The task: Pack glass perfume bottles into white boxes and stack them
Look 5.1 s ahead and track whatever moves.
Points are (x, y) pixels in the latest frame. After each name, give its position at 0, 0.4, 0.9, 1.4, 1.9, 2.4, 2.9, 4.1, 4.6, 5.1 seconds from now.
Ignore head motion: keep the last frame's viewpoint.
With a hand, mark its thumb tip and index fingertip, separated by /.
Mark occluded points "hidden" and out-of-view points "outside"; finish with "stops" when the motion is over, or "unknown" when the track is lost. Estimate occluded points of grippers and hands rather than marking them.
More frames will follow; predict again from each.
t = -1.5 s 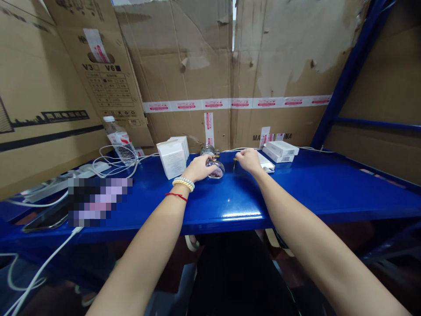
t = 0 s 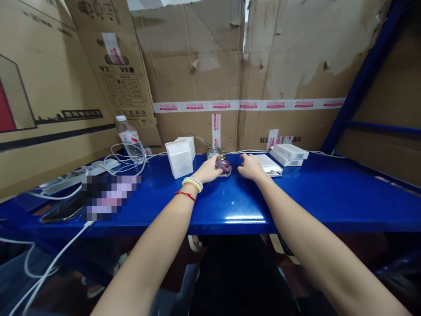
round pink glass perfume bottle: (223, 168) (221, 168) (222, 169) (222, 170) (222, 170) (224, 169) (230, 171) (236, 167) stops
gold perfume spray top: hidden hidden hidden hidden (231, 154) (235, 155) (230, 160) (238, 155) stops
white perfume box with pink picture: (180, 160) (180, 160) (187, 160) (195, 160) (189, 161) (189, 161) (189, 161) (194, 158) stops
left hand: (221, 169)/(222, 156) (182, 145)/(178, 138) (180, 145)/(179, 148) (190, 146)/(189, 146) (207, 151)/(206, 146) (223, 173)/(226, 159) (230, 175)/(229, 166) (198, 146)/(192, 140) (186, 145)/(188, 148) (185, 143)/(188, 144)
right hand: (240, 167)/(239, 158) (227, 169)/(228, 166) (222, 173)/(228, 174) (240, 169)/(236, 166) (228, 153)/(234, 151) (232, 148)/(235, 147) (228, 156)/(231, 154) (235, 162)/(237, 149) (239, 158)/(233, 155) (237, 162)/(235, 155)

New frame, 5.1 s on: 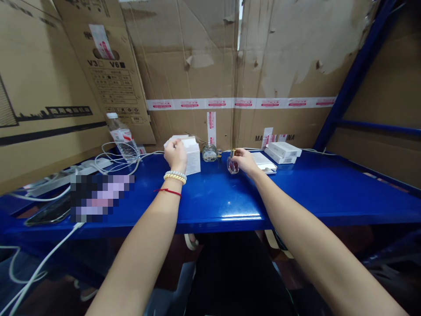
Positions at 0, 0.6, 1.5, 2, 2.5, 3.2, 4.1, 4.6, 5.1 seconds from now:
round pink glass perfume bottle: (233, 165) (230, 167) (231, 166) (230, 166) (231, 167) (235, 149) (236, 146) (234, 150) (239, 151)
gold perfume spray top: (234, 154) (232, 155) (233, 155) (232, 155) (235, 155) (247, 139) (251, 137) (250, 138) (250, 141)
white perfume box with pink picture: (191, 156) (198, 158) (208, 160) (209, 161) (213, 161) (217, 160) (220, 155) (223, 159) (225, 161)
left hand: (179, 141)/(182, 142) (194, 145)/(192, 141) (211, 157)/(204, 148) (211, 157)/(203, 150) (216, 161)/(209, 154) (220, 160)/(212, 156) (224, 170)/(216, 150) unknown
right hand: (232, 160)/(230, 153) (225, 159)/(230, 156) (227, 173)/(228, 159) (225, 173)/(228, 158) (226, 168)/(229, 161) (239, 135)/(238, 145) (239, 138)/(242, 138) (237, 145)/(241, 138) (242, 153)/(243, 141)

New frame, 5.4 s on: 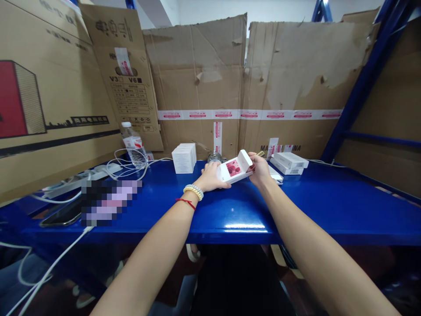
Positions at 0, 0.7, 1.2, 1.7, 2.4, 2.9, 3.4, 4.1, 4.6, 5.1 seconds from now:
gold perfume spray top: (260, 154) (252, 160) hidden hidden (230, 164) (228, 163) hidden hidden hidden hidden
white perfume box with pink picture: (235, 169) (233, 170) (232, 167) (225, 168) (227, 171) stops
left hand: (231, 187)/(223, 167) (231, 187)/(224, 174) (233, 186)/(224, 171) (230, 189)/(226, 174) (143, 173)/(123, 173) (131, 178)/(108, 184) (202, 168)/(200, 162) (207, 169)/(205, 167) (58, 215)/(69, 204) (56, 218)/(55, 207)
right hand: (248, 158)/(250, 154) (241, 163)/(244, 161) (241, 157)/(239, 160) (237, 161)/(235, 158) (241, 154)/(232, 157) (238, 158)/(231, 159) (229, 163)/(230, 159) (230, 162)/(241, 161) stops

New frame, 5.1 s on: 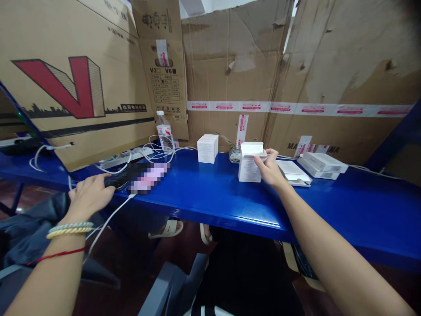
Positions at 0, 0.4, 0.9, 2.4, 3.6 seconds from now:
left hand: (110, 183)/(109, 175) (114, 183)/(108, 175) (214, 162)/(213, 160) (223, 154)/(224, 156) (249, 155)/(245, 161)

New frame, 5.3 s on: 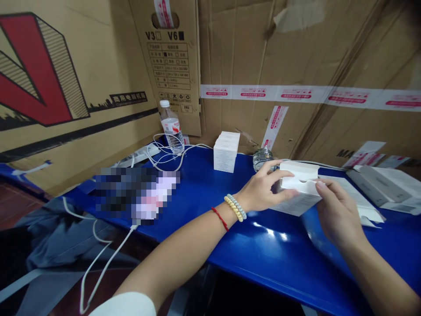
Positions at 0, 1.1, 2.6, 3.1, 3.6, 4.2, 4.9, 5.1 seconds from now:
white perfume box with pink picture: (297, 189) (295, 194) (300, 200) (300, 200) (304, 203) (300, 200) (299, 201) (301, 204)
left hand: (299, 197)/(295, 179) (291, 195)/(291, 174) (295, 201)/(285, 198) (298, 195)/(289, 185) (299, 201)/(293, 194) (292, 183)/(278, 180) (295, 185)/(291, 183) (295, 186)/(285, 183)
right hand: (316, 183)/(308, 185) (316, 183)/(309, 182) (341, 175)/(323, 169) (317, 189)/(312, 178) (323, 188)/(315, 183) (330, 189)/(316, 186) (320, 195)/(321, 175) (327, 188)/(318, 184)

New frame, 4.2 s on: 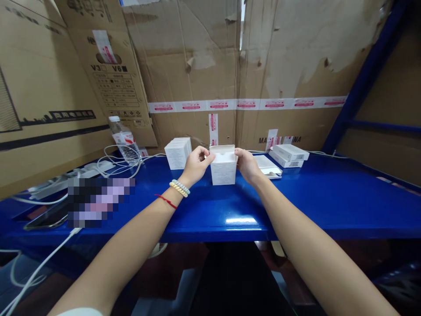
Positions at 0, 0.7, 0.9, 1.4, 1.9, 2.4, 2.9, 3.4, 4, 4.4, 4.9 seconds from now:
left hand: (215, 156)/(207, 157) (217, 157)/(218, 158) (216, 157)/(214, 159) (215, 157)/(214, 155) (213, 157)/(215, 156) (212, 153)/(211, 157) (215, 155)/(212, 158) stops
right hand: (235, 153)/(231, 155) (229, 157)/(230, 147) (230, 151)/(230, 153) (228, 155)/(226, 156) stops

